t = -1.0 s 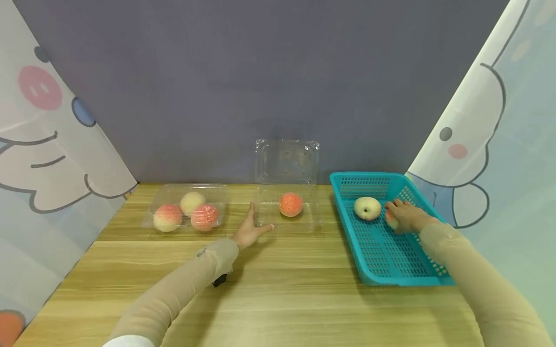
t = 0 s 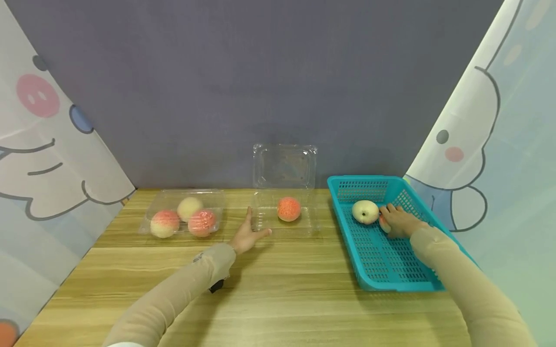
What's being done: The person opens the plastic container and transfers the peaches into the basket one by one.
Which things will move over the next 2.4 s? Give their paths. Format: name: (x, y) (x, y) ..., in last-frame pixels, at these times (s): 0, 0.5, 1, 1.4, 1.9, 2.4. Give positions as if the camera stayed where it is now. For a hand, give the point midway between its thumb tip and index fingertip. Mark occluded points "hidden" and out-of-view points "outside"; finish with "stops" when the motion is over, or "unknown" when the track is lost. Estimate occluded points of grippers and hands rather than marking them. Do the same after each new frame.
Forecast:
right hand: (390, 228) (390, 226) (390, 223) (389, 214) (380, 205) (355, 197)

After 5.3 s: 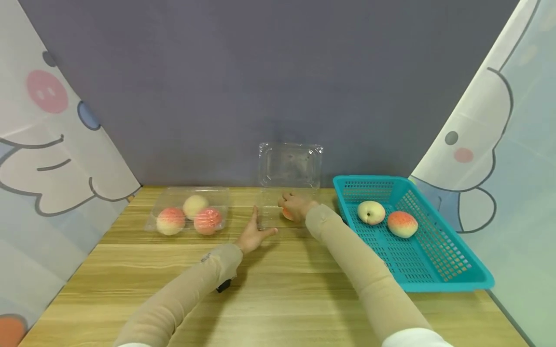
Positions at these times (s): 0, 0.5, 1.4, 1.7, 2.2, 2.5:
orange-red peach: (292, 210) (292, 211) (290, 206) (289, 200) (289, 190) (301, 189)
right hand: (282, 213) (287, 216) (284, 207) (285, 202) (283, 194) (297, 195)

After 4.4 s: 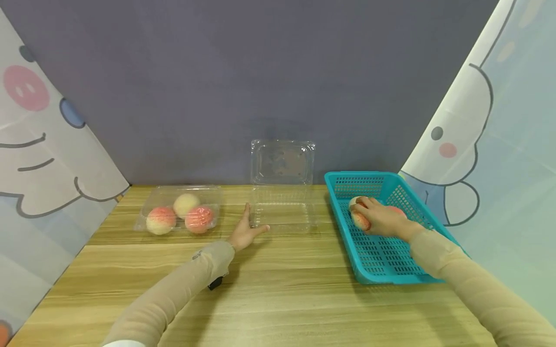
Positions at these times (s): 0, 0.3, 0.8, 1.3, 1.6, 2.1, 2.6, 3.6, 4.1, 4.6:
orange-red peach: (362, 219) (365, 225) (370, 229) stops
right hand: (360, 223) (362, 231) (369, 234) (369, 237) (368, 238) (366, 238) (366, 234) (332, 240) (281, 286) (272, 259)

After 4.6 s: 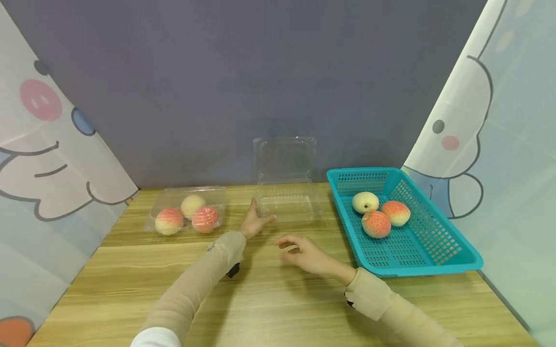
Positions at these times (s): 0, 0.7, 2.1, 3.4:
left hand: (260, 208) (263, 209) (181, 219) (200, 220)
right hand: (275, 254) (272, 253) (231, 229) (214, 217)

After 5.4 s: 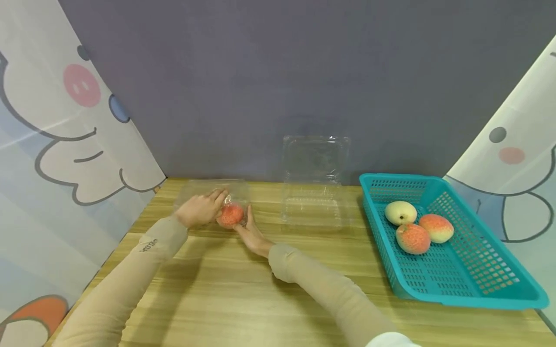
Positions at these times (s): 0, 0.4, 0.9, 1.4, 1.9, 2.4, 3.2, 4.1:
clear plastic clamshell container: (211, 203) (214, 204) (214, 204) (214, 203) (214, 202) (214, 201) (216, 192) hidden
left hand: (223, 206) (223, 215) (198, 215) (185, 215) (178, 212) (176, 203) (180, 161) unknown

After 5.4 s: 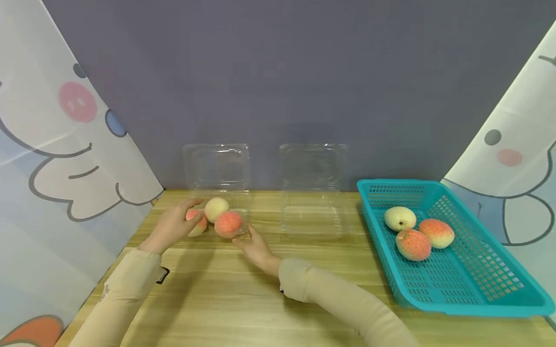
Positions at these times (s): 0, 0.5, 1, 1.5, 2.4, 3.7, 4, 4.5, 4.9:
left hand: (198, 209) (212, 233) (229, 244) (236, 245) (235, 249) (226, 219) (232, 222) (236, 223) (238, 224)
right hand: (238, 233) (262, 255) (367, 258) (479, 232) (500, 244) unknown

